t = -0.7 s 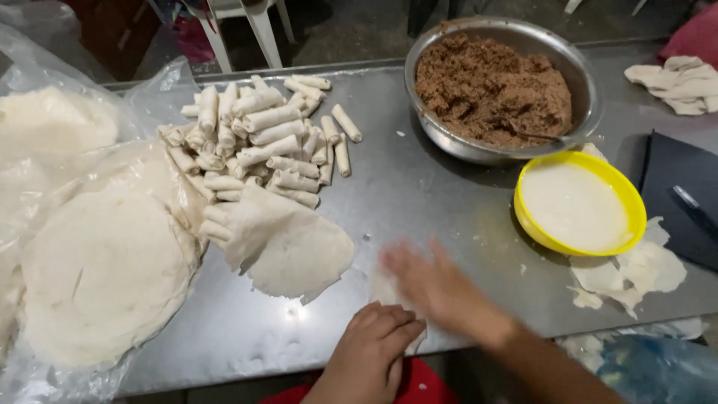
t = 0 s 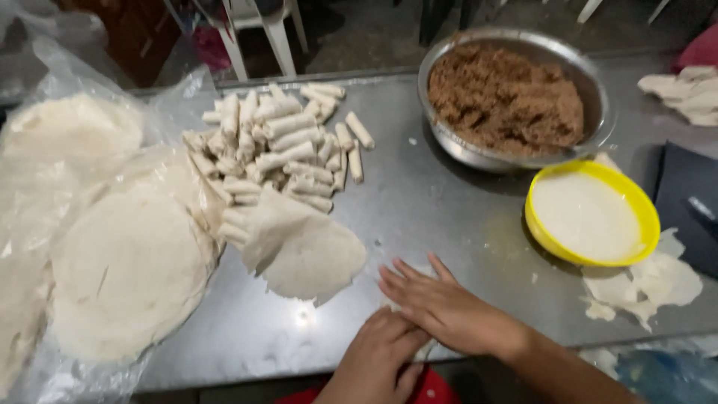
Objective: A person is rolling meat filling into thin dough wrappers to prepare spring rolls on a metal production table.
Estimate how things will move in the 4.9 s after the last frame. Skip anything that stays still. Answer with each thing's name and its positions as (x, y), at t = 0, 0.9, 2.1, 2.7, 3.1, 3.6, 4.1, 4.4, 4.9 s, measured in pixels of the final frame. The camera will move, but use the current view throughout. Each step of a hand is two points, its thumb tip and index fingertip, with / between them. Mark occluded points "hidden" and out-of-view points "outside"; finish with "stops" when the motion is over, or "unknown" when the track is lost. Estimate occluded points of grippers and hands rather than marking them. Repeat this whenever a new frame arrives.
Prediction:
spring roll: (406, 319) (418, 301) (412, 258) (426, 280) (297, 182) (280, 252) stops
thin dough wrapper: (303, 247) (303, 247) (303, 247) (303, 247) (303, 247) (333, 227) (405, 292) (416, 306) (406, 313)
left hand: (414, 367)/(438, 328) (409, 312)/(411, 307) (388, 266)/(402, 244) (421, 285)/(430, 266) (294, 188)/(295, 170) (356, 259)/(364, 258) (357, 276)/(354, 252) (390, 304)/(392, 291) (393, 300)/(389, 291)
right hand: (405, 298)/(383, 270) (418, 316)/(418, 297) (450, 278)/(423, 244) (434, 289)/(429, 266) (439, 276)/(442, 249) (434, 286)/(435, 259) (464, 279)/(469, 251) (399, 294)/(399, 280) (402, 293)/(398, 295)

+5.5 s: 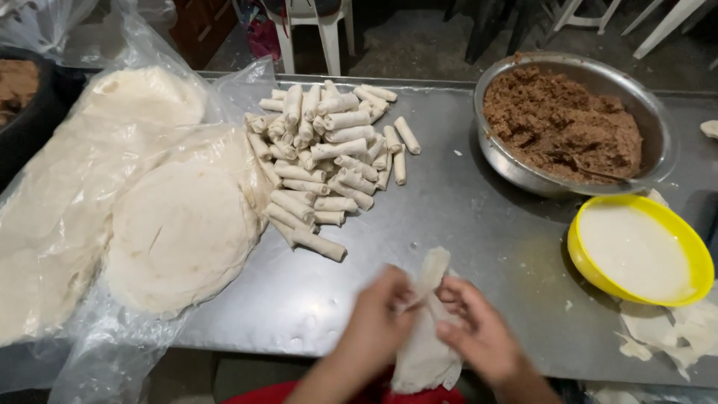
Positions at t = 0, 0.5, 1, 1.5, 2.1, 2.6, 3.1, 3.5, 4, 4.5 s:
thin dough wrapper: (426, 323) (410, 315) (217, 219) (457, 308) (418, 285) stops
thin dough wrapper: hidden (432, 336) (486, 285) (527, 292) stops
metal fork: (606, 175) (606, 175) (606, 175) (606, 175) (606, 175) (584, 156) (530, 241) (447, 303) (480, 245) (617, 177)
portion of meat filling: hidden hidden hidden hidden hidden hidden (467, 230) (410, 279) (417, 295) (417, 295)
left hand: (398, 314)/(406, 305) (388, 292)/(400, 288) (250, 264)/(187, 218) (440, 296)/(438, 232) (433, 296)/(435, 260) (465, 314)/(450, 251) (462, 321)/(424, 228) (426, 321)/(373, 239) (425, 322)/(380, 243) (420, 330)/(395, 262)
right hand: (435, 325)/(430, 299) (460, 311)/(445, 304) (535, 293)/(527, 278) (491, 314)/(458, 288) (465, 287)/(447, 262) (602, 156)/(593, 160) (598, 256)/(567, 248) (501, 316)/(474, 305) (520, 278)/(521, 280) (495, 216)/(472, 199)

